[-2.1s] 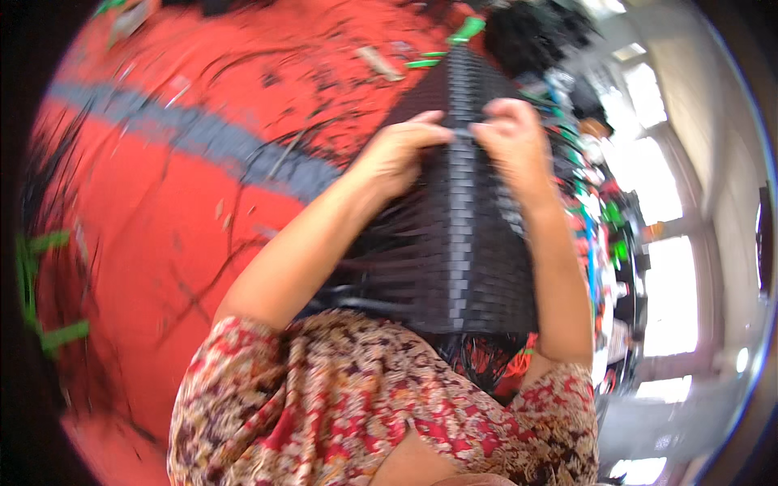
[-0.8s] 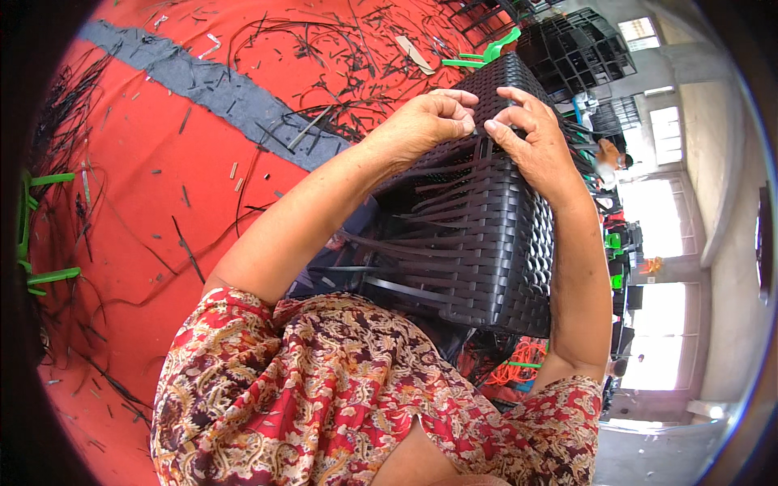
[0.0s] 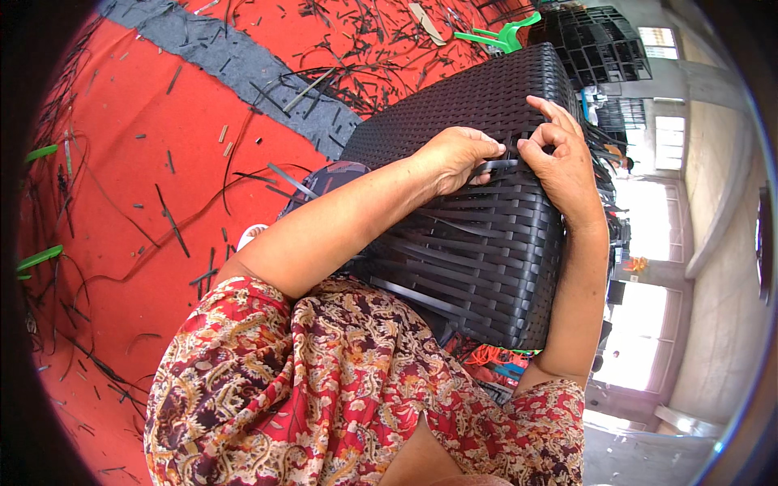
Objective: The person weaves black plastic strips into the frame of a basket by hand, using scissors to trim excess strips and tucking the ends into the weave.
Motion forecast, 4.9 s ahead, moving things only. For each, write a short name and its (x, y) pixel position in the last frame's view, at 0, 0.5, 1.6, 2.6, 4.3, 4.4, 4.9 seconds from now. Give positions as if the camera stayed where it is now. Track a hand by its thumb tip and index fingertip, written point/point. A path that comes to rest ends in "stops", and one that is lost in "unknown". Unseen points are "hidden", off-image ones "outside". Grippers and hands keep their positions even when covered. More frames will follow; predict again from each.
black woven basket: (468, 194) (467, 195) (531, 200) (496, 184) (515, 192) (529, 201) (524, 202)
black plastic strip: (501, 164) (500, 163) (438, 134) (368, 104) (348, 148) (353, 159) (459, 97)
left hand: (502, 148)/(502, 151) (499, 146)/(502, 148) (386, 151)/(388, 150) (329, 150)/(331, 148) (304, 176)/(312, 175) (313, 181)/(319, 179) (425, 105)/(438, 87)
right hand: (526, 144)/(536, 150) (528, 146)/(535, 155) (631, 190)/(627, 184) (559, 196)/(558, 190) (525, 189)/(542, 165) (540, 192)/(559, 166) (505, 197)/(530, 155)

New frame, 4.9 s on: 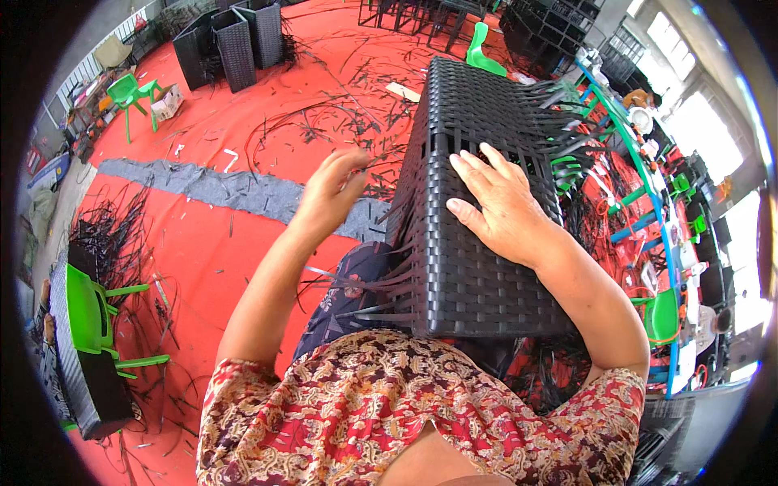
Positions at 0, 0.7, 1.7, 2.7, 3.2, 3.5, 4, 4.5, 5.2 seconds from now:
black woven basket: (477, 200) (501, 213) (467, 207) (447, 209) (459, 231) (455, 221) (426, 189) (442, 197) (452, 213)
black plastic strip: hidden hidden (535, 182) (584, 195) (535, 197) (537, 191) (569, 220) (580, 166) (572, 163)
left hand: (365, 177)/(367, 159) (471, 117)/(470, 109) (494, 146)/(503, 142) (492, 125)/(489, 128) (488, 118)/(485, 114) (482, 112)/(480, 112) (476, 121)/(475, 118) (481, 143)/(478, 141) (495, 160)/(501, 152)
right hand: (450, 208)/(459, 159) (505, 199)/(492, 189) (514, 184)/(511, 179) (627, 232)/(626, 218) unknown

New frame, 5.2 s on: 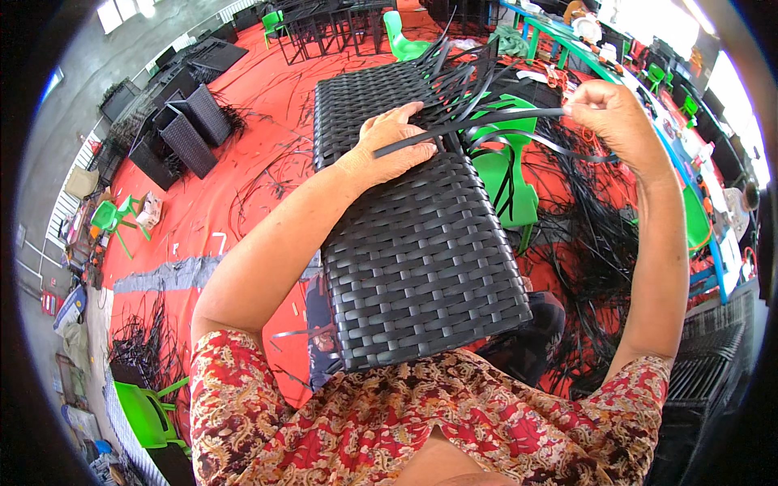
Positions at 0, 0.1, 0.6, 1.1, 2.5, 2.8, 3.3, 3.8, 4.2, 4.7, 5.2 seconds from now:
black woven basket: (407, 219) (408, 220) (416, 215) (409, 212) (426, 207) (436, 200) (427, 194) (425, 193) (417, 200) (426, 199) (407, 204)
black plastic strip: (498, 117) (507, 113) (538, 146) (437, 134) (421, 132) (433, 143) (401, 123) (405, 144) (377, 128) (407, 128) (377, 137)
left hand: (426, 150)/(432, 138) (423, 152)/(428, 125) (437, 122)/(431, 111) (416, 130)/(422, 108) (408, 128)/(407, 125) (423, 151)/(419, 150) (392, 115)/(397, 119) (395, 148)/(394, 153) (367, 116)/(372, 123) (404, 143)/(402, 134) (369, 144)/(368, 142)
right hand: (567, 110)/(574, 119) (584, 101)/(593, 114) (590, 136)/(598, 144) (447, 124)/(450, 122) (429, 131)/(443, 138) (437, 141)/(452, 141) (406, 126)/(414, 137) (408, 147)/(420, 149) (390, 132)/(393, 131) (407, 115)/(408, 118) (378, 133)/(388, 147)

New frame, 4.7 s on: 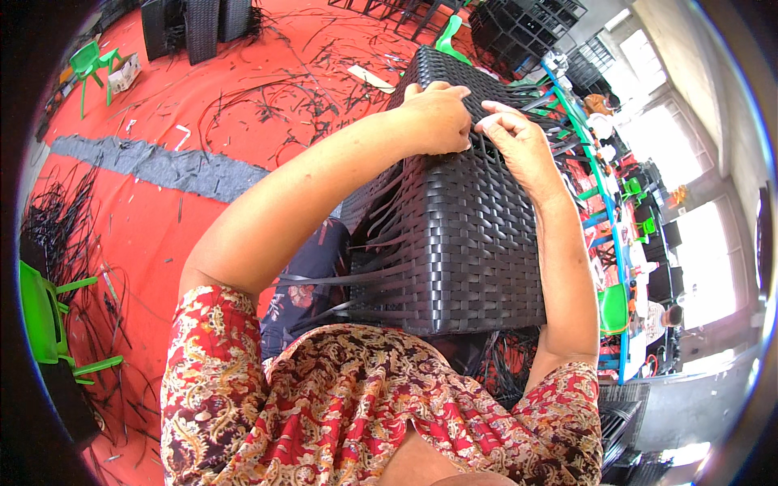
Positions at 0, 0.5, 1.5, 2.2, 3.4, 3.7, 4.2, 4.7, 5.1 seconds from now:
black woven basket: (452, 200) (445, 198) (440, 199) (430, 202) (420, 227) (418, 216) (451, 209) (449, 201) (446, 207)
black plastic strip: (473, 134) (454, 127) (443, 137) (421, 131) (428, 158) (420, 161) (288, 236) hidden hidden
left hand: (461, 144)/(460, 135) (444, 128)/(438, 125) (426, 144)/(430, 132) (411, 135)/(409, 136) (424, 165)/(436, 161) (407, 168)/(406, 173) (238, 311)/(237, 301) (396, 134)/(407, 102) (399, 166)/(400, 143)
right hand: (485, 125)/(479, 127) (462, 126)/(456, 141) (459, 138)/(465, 151) (433, 131)/(435, 121) (443, 144)/(459, 148) (442, 107)/(445, 96) (560, 189)/(558, 184) (484, 189)/(499, 158) (482, 204)/(493, 183)

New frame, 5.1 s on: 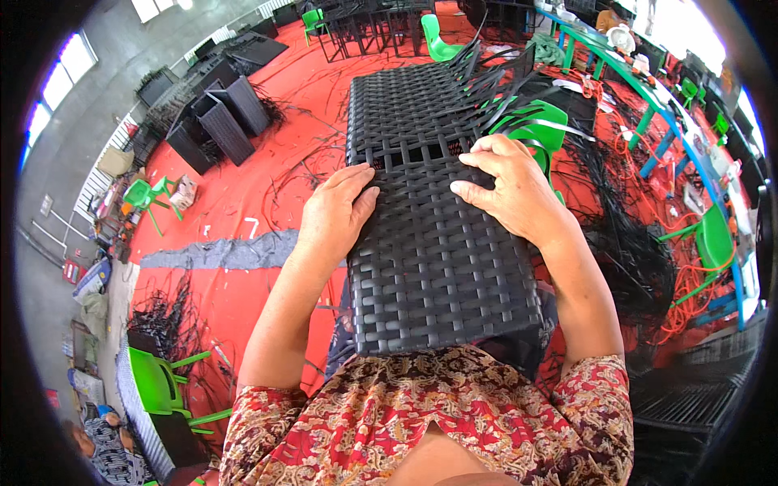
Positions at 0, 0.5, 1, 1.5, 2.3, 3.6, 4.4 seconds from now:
black woven basket: (432, 207) (409, 202) (403, 221) (402, 224) (394, 213) (409, 214) (417, 216)
black plastic strip: hidden (500, 147) (528, 163) (563, 180) (488, 125) (480, 132) (475, 150)
left hand: (372, 191)/(368, 171) (423, 122)/(418, 113) (420, 126)/(429, 120) (409, 133)/(419, 127) (420, 131)/(417, 129) (441, 126)/(453, 125) (459, 129)/(463, 129)
right hand: (462, 187)/(470, 160) (490, 167)/(481, 163) (499, 144)/(489, 143) (664, 234)/(662, 211) (531, 167)/(523, 162) (498, 120)/(501, 129) (490, 152)/(490, 149)

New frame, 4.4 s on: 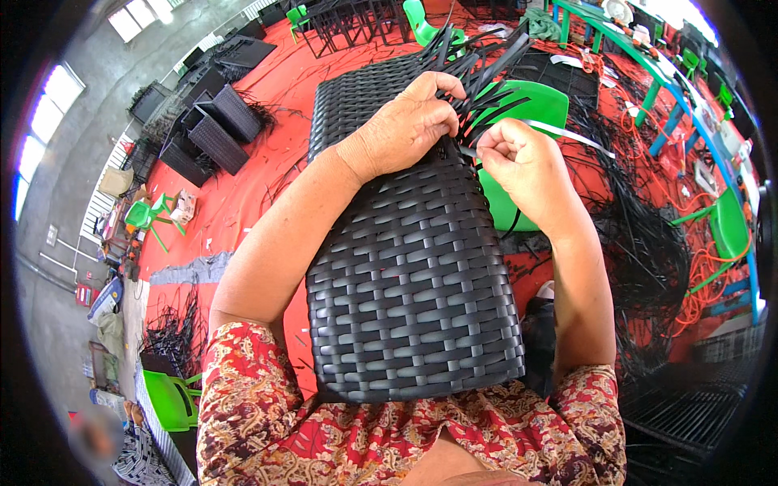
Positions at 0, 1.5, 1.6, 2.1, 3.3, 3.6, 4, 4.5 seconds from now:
black woven basket: (407, 231) (443, 213) (444, 214) (454, 208) (443, 199) (439, 196) (434, 200) (422, 202)
black plastic strip: (467, 152) (452, 126) (457, 132) (463, 127) (409, 122) (399, 132) (405, 145) (367, 137)
left hand: (447, 129)/(452, 131) (432, 137)/(428, 133) (438, 149)/(435, 143) (445, 136)/(447, 131) (398, 121)/(405, 125) (383, 141)/(385, 139) (393, 153)/(397, 150) (348, 140)/(357, 124)
right hand: (484, 154)/(484, 151) (468, 125)/(477, 124) (469, 131)/(479, 131) (477, 126)/(492, 120) (409, 120)/(417, 118) (403, 126)/(420, 138) (404, 143)/(424, 152) (366, 140)/(379, 142)

